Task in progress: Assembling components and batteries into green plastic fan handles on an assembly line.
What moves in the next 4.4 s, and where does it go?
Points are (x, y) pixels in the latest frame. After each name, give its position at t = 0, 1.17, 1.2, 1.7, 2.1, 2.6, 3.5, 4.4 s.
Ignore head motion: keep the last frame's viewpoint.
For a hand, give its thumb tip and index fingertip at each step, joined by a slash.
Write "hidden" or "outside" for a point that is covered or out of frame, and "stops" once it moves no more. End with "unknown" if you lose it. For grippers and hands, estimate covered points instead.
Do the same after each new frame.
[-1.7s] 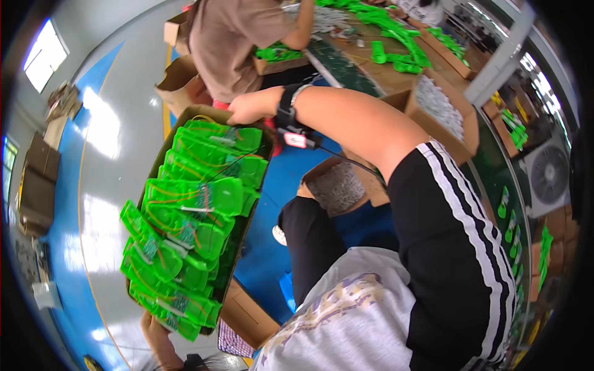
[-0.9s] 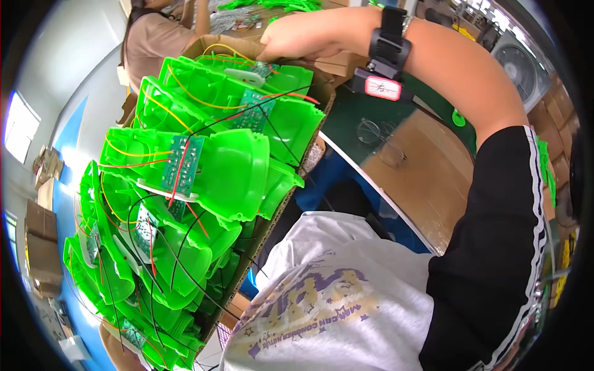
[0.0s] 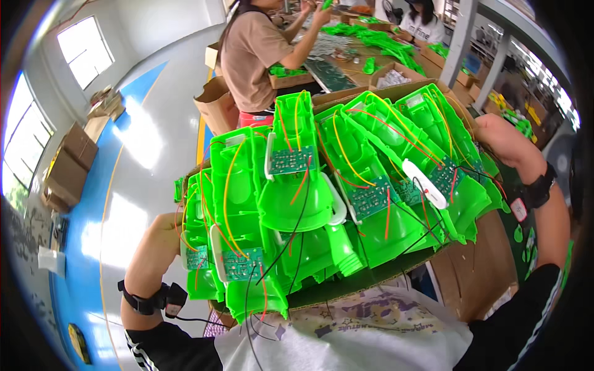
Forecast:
cardboard tray full of wired green handle shells: (334, 195) (231, 207) (232, 207) (253, 202) (260, 207) (262, 209) (256, 209) (259, 217)
left hand: (196, 225)/(205, 229) (206, 251)/(211, 252) (208, 248)/(212, 249) (238, 236)/(241, 238) (257, 239)/(259, 241) (259, 238)/(263, 238) (255, 242)/(258, 246) (236, 265)/(238, 264)
right hand: (466, 131)/(465, 141) (253, 159)/(258, 160) (254, 158)/(259, 159) (265, 163)/(269, 165) (264, 172)/(267, 174) (261, 178)/(263, 178) (254, 175)/(256, 173) (257, 195)/(260, 197)

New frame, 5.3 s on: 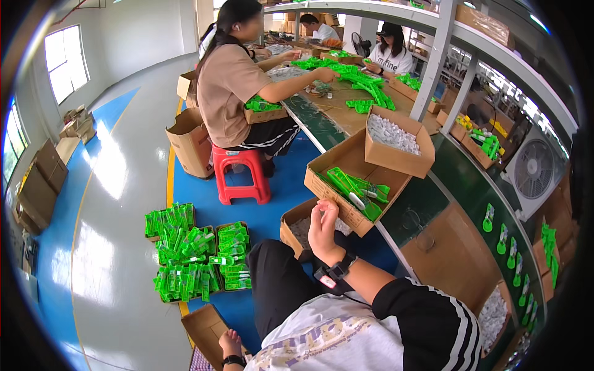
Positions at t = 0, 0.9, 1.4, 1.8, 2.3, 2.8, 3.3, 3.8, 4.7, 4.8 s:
empty cardboard tray: (208, 334) (208, 334) (208, 334) (208, 334) (208, 334) (208, 334) (223, 337) (182, 289) (182, 249) (182, 249)
left hand: (224, 333)/(228, 329) (243, 337)/(256, 339) (278, 353)/(285, 352) (272, 367)/(279, 365) outside outside (252, 364)/(252, 364) (206, 365)/(210, 369) outside outside
right hand: (312, 211)/(318, 204) (284, 265)/(283, 266) (280, 265)/(278, 267) (298, 257)/(297, 260) (292, 279)/(293, 282) (228, 295)/(230, 293) (208, 308)/(216, 306) (191, 267)/(192, 270) (256, 303)/(261, 303) (257, 301)/(262, 302)

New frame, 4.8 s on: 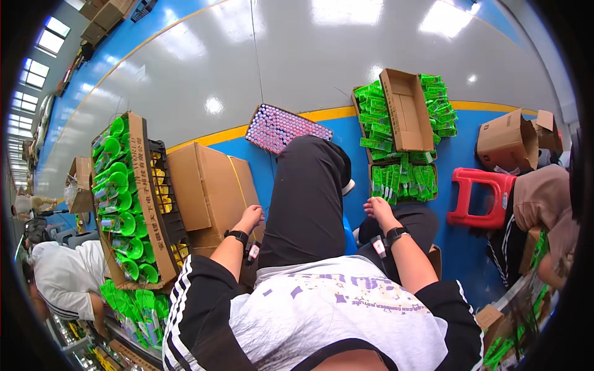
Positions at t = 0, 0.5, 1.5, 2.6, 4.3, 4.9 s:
cardboard tray of purple batteries: (286, 129) (286, 129) (286, 129) (289, 124) (286, 121) (150, 108)
left hand: (260, 210)/(264, 209) (250, 217)/(253, 218) (253, 122)/(255, 126) (251, 110)/(251, 112) (242, 113)/(242, 114) (95, 88)/(97, 90)
right hand: (371, 200)/(367, 204) (385, 203)/(374, 209) (334, 128)/(336, 134) (327, 125)/(328, 125) (323, 122)/(325, 126) (197, 152)/(199, 159)

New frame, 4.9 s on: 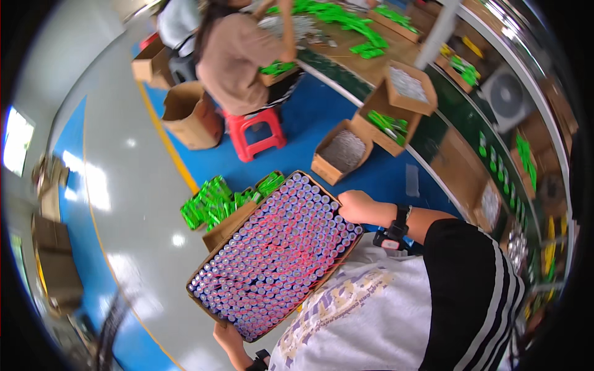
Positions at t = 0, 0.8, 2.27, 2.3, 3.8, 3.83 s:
cardboard tray of purple batteries: (276, 255) (448, 152) (444, 73) (443, 73) (433, 74) (433, 74)
left hand: (227, 321)/(228, 319) (385, 113)/(372, 118) (419, 41)/(415, 41) (418, 42)/(414, 41) (342, 21)/(324, 15) (345, 26)/(323, 20)
right hand: (344, 210)/(346, 211) (499, 193)/(494, 194) (480, 105)/(481, 108) (479, 103)/(479, 107) (489, 98)/(487, 97) (489, 102)/(488, 100)

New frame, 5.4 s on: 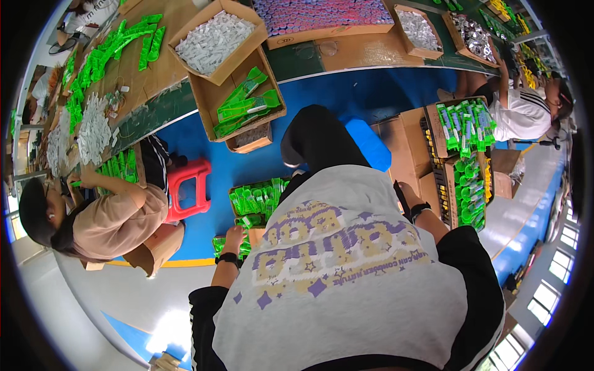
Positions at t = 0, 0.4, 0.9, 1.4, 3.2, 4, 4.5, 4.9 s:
left hand: (242, 227)/(244, 225) (249, 193)/(253, 192) (287, 134)/(288, 137) (288, 106)/(286, 101) unknown
right hand: (392, 184)/(392, 192) (395, 152)/(393, 152) (336, 43)/(334, 44) (320, 77)/(315, 74) (353, 93)/(350, 96) (348, 95)/(346, 98) (352, 115)/(351, 116) (285, 49)/(278, 38)

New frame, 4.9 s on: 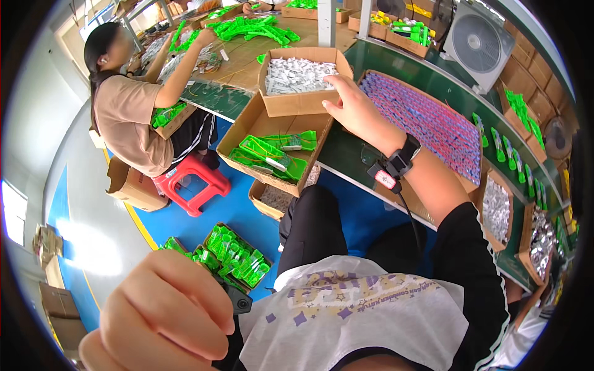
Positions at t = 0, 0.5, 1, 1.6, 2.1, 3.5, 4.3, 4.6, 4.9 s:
small cardboard box of white plastic parts: (303, 81) (306, 81) (433, 97) (458, 120) stops
green fan handle shell with circuit board: (271, 158) (271, 158) (271, 158) (277, 153) (292, 105) (333, 142) (345, 159) (346, 165) (345, 177)
purple cylindrical battery: hidden hidden hidden hidden hidden (386, 90) (365, 177) (373, 193) (373, 205)
left hand: outside (277, 134)/(279, 125) (281, 129)/(280, 118) (296, 138)/(299, 118) (304, 109)/(296, 84) (332, 155)/(331, 159) (272, 196)/(276, 194) (272, 186)/(271, 178) (356, 188)/(362, 179)
right hand: (327, 104)/(328, 87) (340, 94)/(348, 90) (459, 125)/(466, 120) (475, 127)/(480, 116) (366, 102)/(365, 96) (387, 92)/(390, 85) (360, 176)/(365, 174) (367, 192)/(369, 180) (369, 203)/(370, 191)

